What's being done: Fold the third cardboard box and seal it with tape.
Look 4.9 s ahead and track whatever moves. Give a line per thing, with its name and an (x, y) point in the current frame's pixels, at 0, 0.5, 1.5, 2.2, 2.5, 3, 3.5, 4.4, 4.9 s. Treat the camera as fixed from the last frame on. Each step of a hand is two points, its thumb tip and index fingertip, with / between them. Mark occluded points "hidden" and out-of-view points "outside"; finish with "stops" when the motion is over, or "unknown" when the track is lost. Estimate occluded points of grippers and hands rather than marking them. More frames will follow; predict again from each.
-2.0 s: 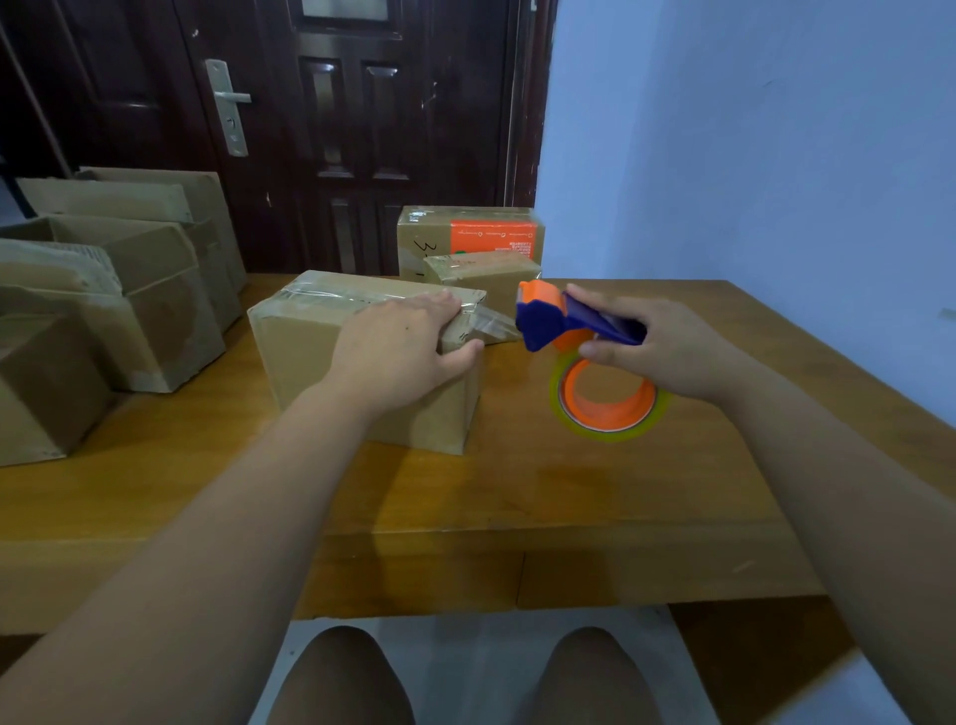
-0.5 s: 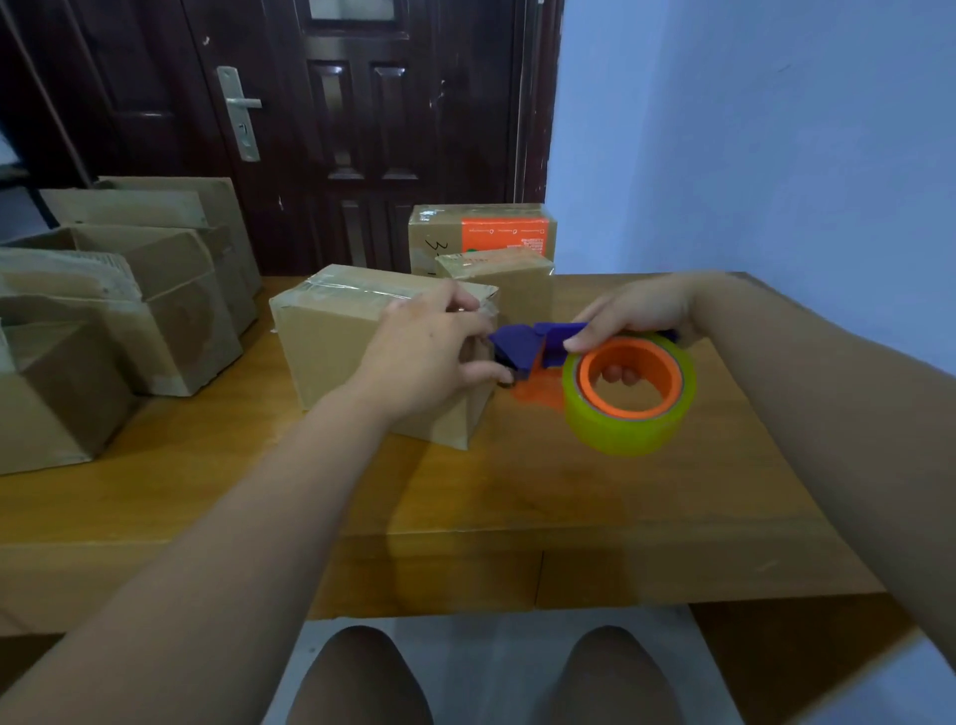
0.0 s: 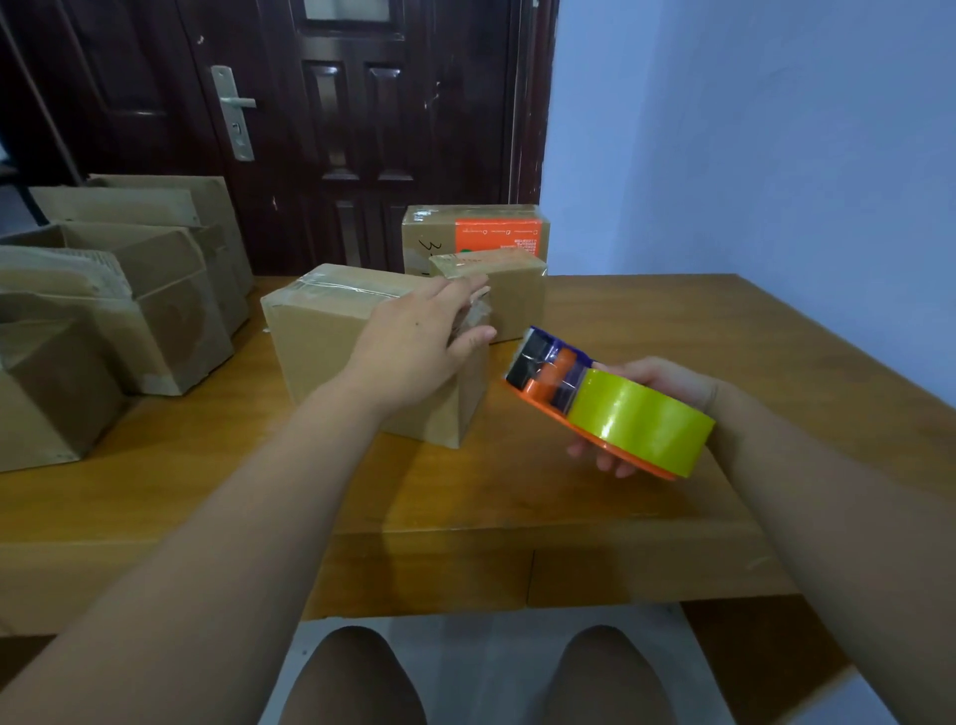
closed plain cardboard box: (373, 351) (372, 351) (404, 358) (395, 353) stops
blue and orange tape dispenser with yellow tape roll: (609, 407) (613, 397) (620, 379) (539, 330) (534, 324) (534, 310) (544, 291) (506, 286) (483, 292)
left hand: (493, 326)/(484, 272) (484, 331)/(477, 316) (410, 330)/(444, 305) (520, 292)/(509, 294) (472, 312)/(479, 299) (457, 304)/(460, 286) (400, 237)/(430, 260) (330, 289)/(341, 320) (314, 300)/(334, 328)

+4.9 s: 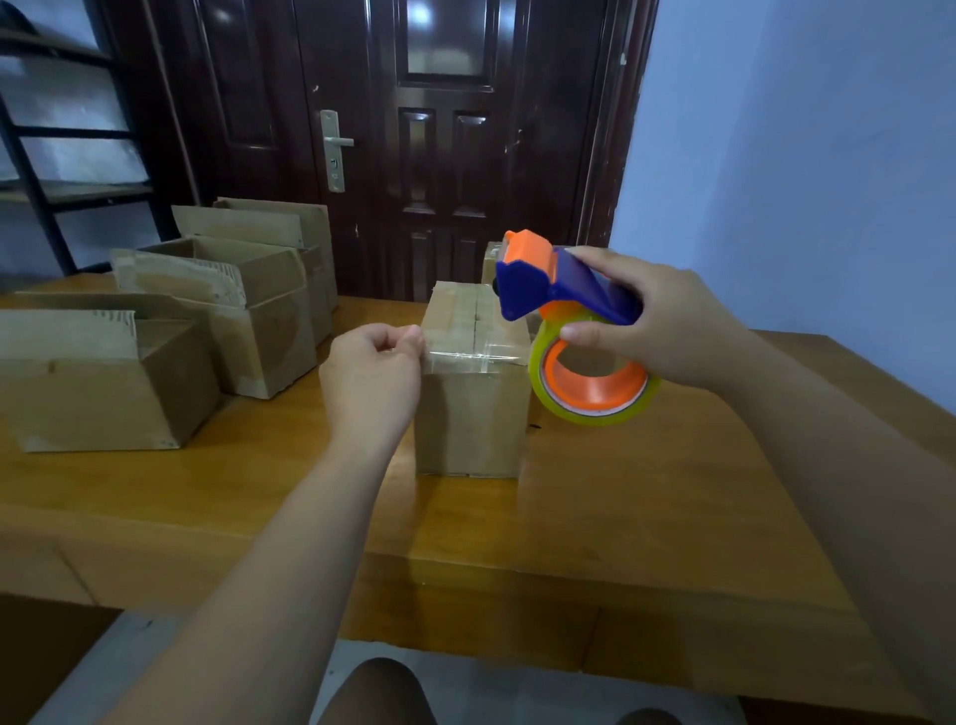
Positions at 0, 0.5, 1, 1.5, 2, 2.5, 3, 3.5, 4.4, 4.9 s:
blue and orange tape dispenser with yellow tape roll: (580, 330) (557, 326) (547, 324) (550, 329) (549, 330) (573, 332) (579, 346) (579, 358) (661, 409) (644, 391)
left hand: (412, 322)/(427, 351) (403, 323)/(417, 343) (397, 340)/(404, 345) (407, 343)/(404, 351) (426, 393)/(396, 328) (458, 366)/(443, 336) (425, 379)/(432, 330) (500, 374)/(490, 333) (490, 358)/(487, 330) (528, 407)/(539, 331)
right hand: (561, 323)/(561, 246) (522, 310)/(524, 233) (492, 306)/(494, 243) (502, 309)/(502, 242) (498, 309)/(498, 264) (542, 316)/(535, 254) (572, 351)/(561, 272) (556, 364)/(554, 287) (636, 417)/(612, 328) (576, 382)/(545, 324)

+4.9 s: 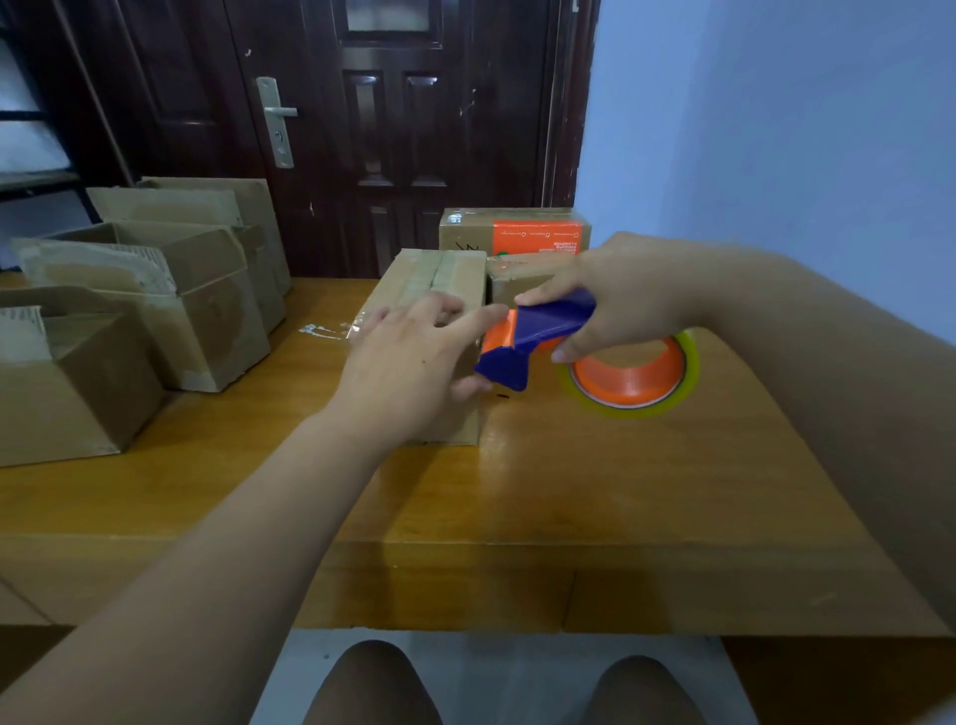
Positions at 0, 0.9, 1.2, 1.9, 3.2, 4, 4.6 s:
blue and orange tape dispenser with yellow tape roll: (600, 347) (607, 435) (608, 440) (615, 399) (599, 403) stops
left hand: (490, 376)/(495, 295) (507, 386)/(494, 338) (512, 362)/(491, 354) (485, 391)/(454, 410) (440, 326)/(477, 238) (352, 331)/(377, 306) (374, 338)/(383, 318)
right hand: (536, 346)/(501, 287) (594, 415)/(580, 430) (569, 418)/(543, 445) (597, 369)/(591, 394) (539, 299)/(517, 274) (484, 333)/(457, 303) (470, 334)/(458, 301)

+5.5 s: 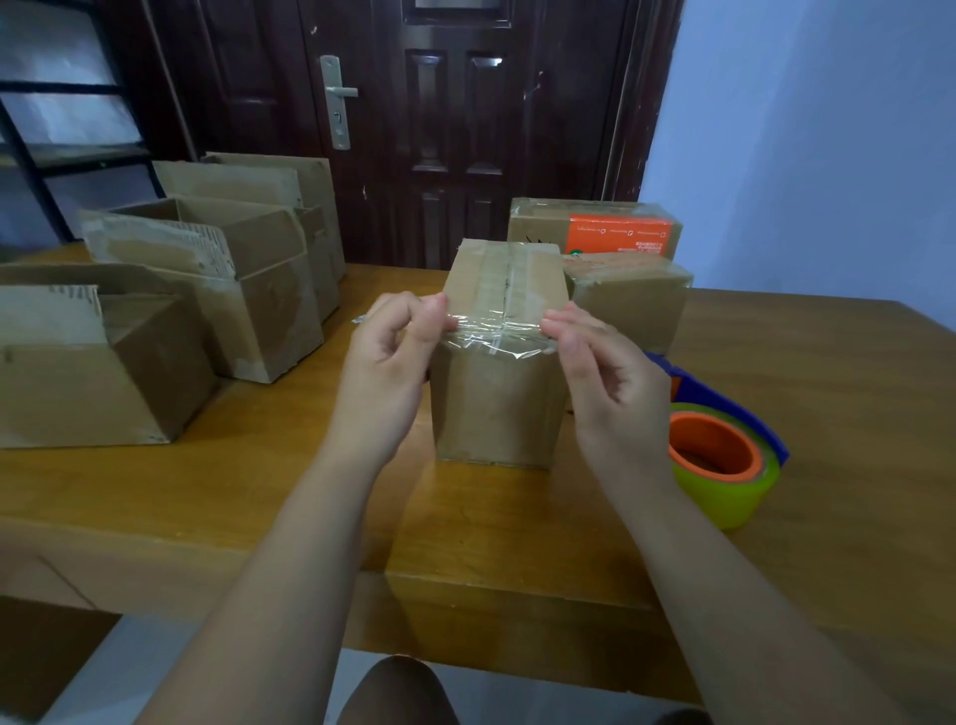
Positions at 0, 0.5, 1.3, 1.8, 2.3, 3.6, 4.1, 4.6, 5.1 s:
closed plain cardboard box: (500, 353) (503, 353) (506, 353) (475, 389) (440, 396) stops
blue and orange tape dispenser with yellow tape roll: (714, 442) (714, 442) (714, 442) (714, 442) (714, 442) (743, 378) (702, 390) (729, 394) (656, 356)
left hand: (442, 294)/(470, 325) (462, 341)/(462, 328) (464, 332)/(492, 306) (463, 332)/(458, 271) (437, 322)/(395, 304) (750, 335)/(659, 318) (570, 328)/(585, 319) (509, 287)/(551, 319) (378, 313)/(433, 350)
right hand: (563, 330)/(543, 312) (544, 346)/(539, 317) (539, 339)/(524, 309) (508, 385)/(517, 339) (684, 372)/(666, 319) (694, 390)/(720, 334) (661, 429)/(746, 332) (698, 452)/(748, 327) (617, 433)/(668, 288)

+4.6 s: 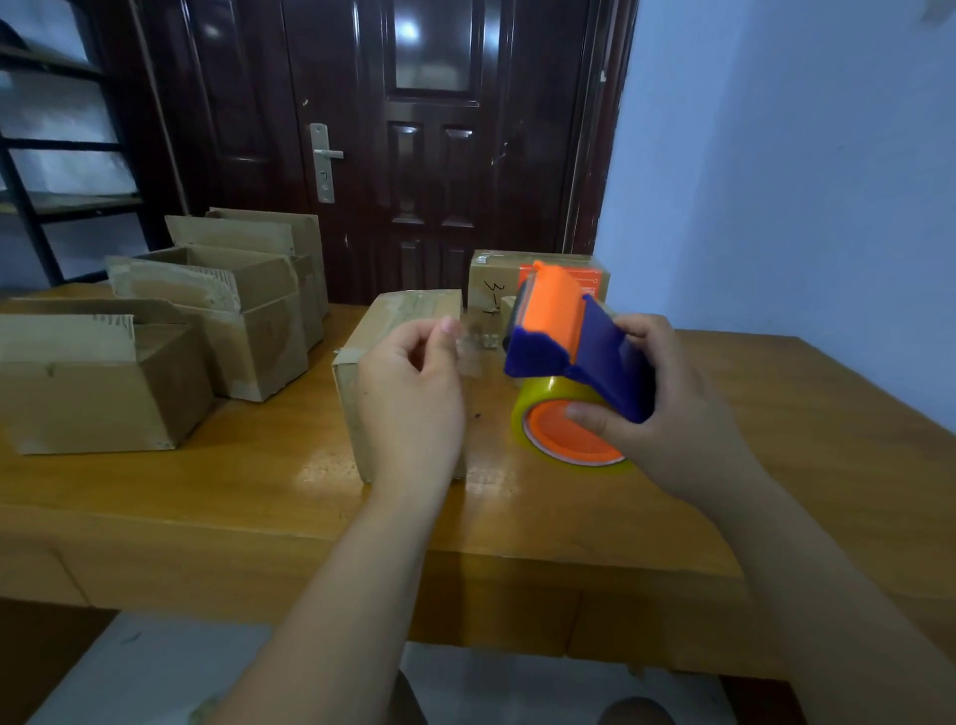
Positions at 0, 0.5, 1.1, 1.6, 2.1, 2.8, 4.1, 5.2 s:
closed plain cardboard box: (394, 377) (394, 377) (394, 377) (394, 377) (394, 377) (394, 377) (404, 386) (413, 377)
blue and orange tape dispenser with yellow tape roll: (571, 371) (525, 346) (416, 297) (431, 310) (437, 304) (419, 312) (423, 309) (507, 310)
left hand: (448, 312)/(475, 332) (358, 331)/(397, 355) (306, 328)/(325, 346) (329, 347)/(342, 359) (335, 336)/(346, 352) (340, 350)/(352, 373) (388, 367)/(386, 346) (383, 391)/(382, 351)
right hand: (562, 412)/(594, 335) (508, 398)/(546, 311) (369, 292)/(407, 232) (385, 301)/(407, 230) (391, 279)/(409, 253) (363, 293)/(390, 269) (377, 293)/(387, 253) (506, 328)/(466, 251)

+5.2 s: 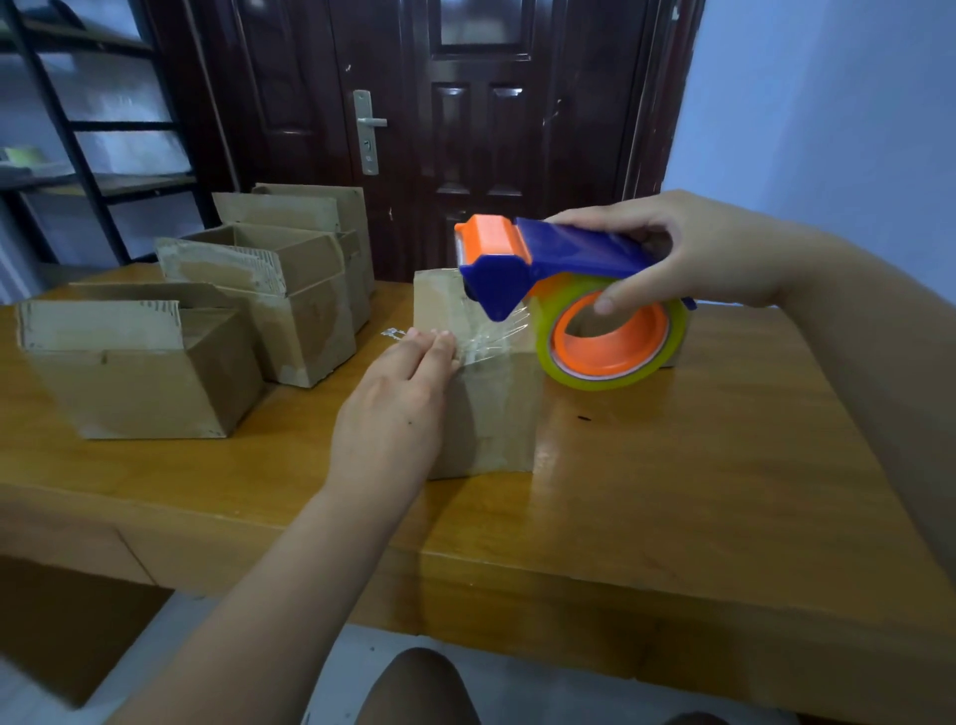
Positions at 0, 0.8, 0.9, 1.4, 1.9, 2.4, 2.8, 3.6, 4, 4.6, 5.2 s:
closed plain cardboard box: (475, 377) (476, 375) (474, 375) (470, 370) (468, 368) (467, 366) (471, 366) (480, 364) (488, 362) stops
blue and orange tape dispenser with yellow tape roll: (586, 296) (596, 345) (597, 350) (575, 361) (580, 350) (643, 391) (660, 409) (646, 398) (642, 446) (648, 478) (655, 432)
left hand: (437, 386)/(436, 341) (427, 408)/(428, 344) (427, 407)/(430, 343) (490, 359)/(472, 321) (461, 370)/(471, 328) (456, 357)/(473, 312) (455, 353)/(475, 313) (525, 392)/(523, 331) (546, 420)/(537, 344) (546, 376)/(540, 341) (509, 401)/(516, 288)
right hand: (588, 320)/(538, 225) (605, 360)/(568, 283) (604, 363)/(571, 286) (579, 363)/(569, 287) (587, 367)/(575, 272) (635, 414)/(620, 302) (648, 429)/(624, 331) (614, 388)/(555, 337) (628, 423)/(587, 420) (610, 453)/(574, 461) (658, 409)/(651, 423)

